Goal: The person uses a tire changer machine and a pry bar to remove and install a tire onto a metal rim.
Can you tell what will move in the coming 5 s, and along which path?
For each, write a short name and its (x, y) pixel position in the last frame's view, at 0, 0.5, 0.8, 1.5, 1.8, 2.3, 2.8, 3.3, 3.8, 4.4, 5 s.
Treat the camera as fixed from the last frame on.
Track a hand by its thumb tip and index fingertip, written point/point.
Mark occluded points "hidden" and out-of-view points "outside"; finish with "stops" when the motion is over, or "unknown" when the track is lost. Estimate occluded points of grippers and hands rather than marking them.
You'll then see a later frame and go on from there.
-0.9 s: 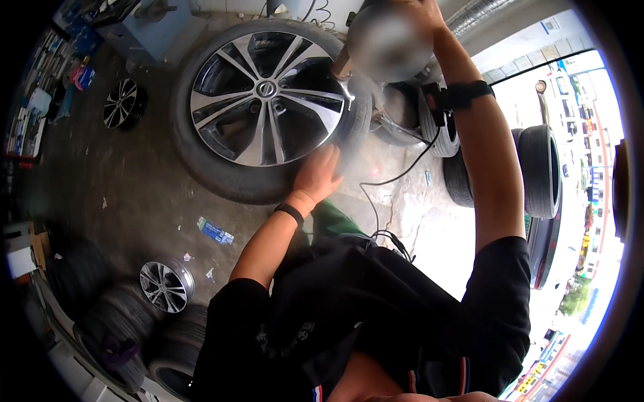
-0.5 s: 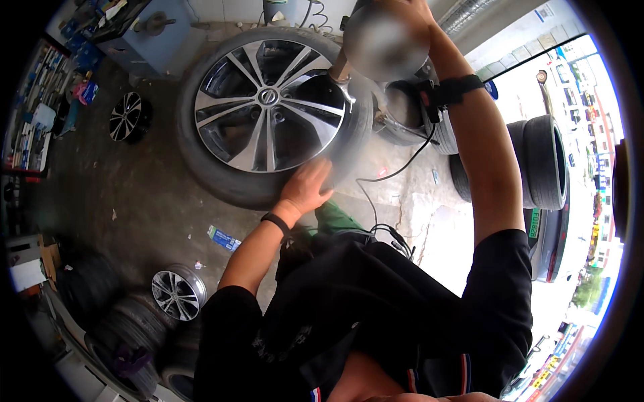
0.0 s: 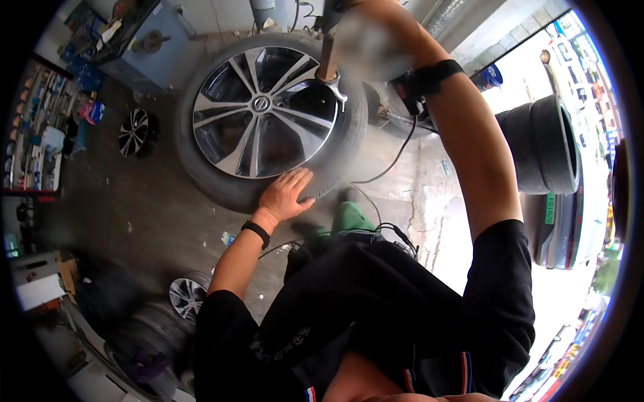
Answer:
long steel pry bar: hidden hidden hidden hidden hidden (321, 169) (321, 168) (320, 168) (319, 163) (320, 166) (357, 151)
left hand: (310, 198)/(310, 173) (333, 181)/(332, 153) (330, 186)/(324, 158) (329, 183)/(317, 158) (325, 193)/(310, 164) (328, 221)/(296, 178) (328, 196)/(310, 170) (325, 201)/(308, 170) (324, 209)/(305, 169) (325, 205)/(306, 171) (331, 185)/(317, 160)
right hand: outside (363, 60)/(369, 59) (338, 119)/(350, 120) (380, 129)/(380, 137) (350, 172)/(349, 177) (314, 178)/(312, 185) (315, 186)/(311, 188) (325, 185)/(325, 190) (318, 170)/(317, 172) (317, 176)/(316, 181) (333, 195)/(339, 202)

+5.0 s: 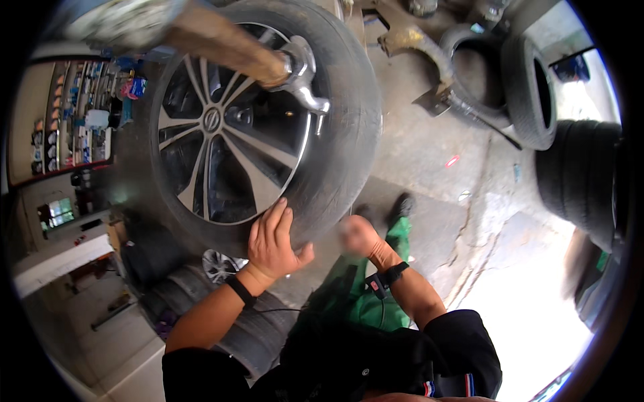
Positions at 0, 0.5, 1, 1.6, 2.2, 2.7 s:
long steel pry bar: (381, 166) (469, 196) hidden (531, 178) (508, 253) (508, 238)
left hand: (309, 240)/(287, 207) (325, 233)/(306, 205) (501, 320)/(467, 303) (253, 119)/(225, 82) unknown
right hand: (344, 220)/(349, 230) (399, 257)/(399, 276) (439, 320)/(440, 260) (602, 188)/(573, 195) (574, 327)/(555, 329) (578, 321)/(557, 323)

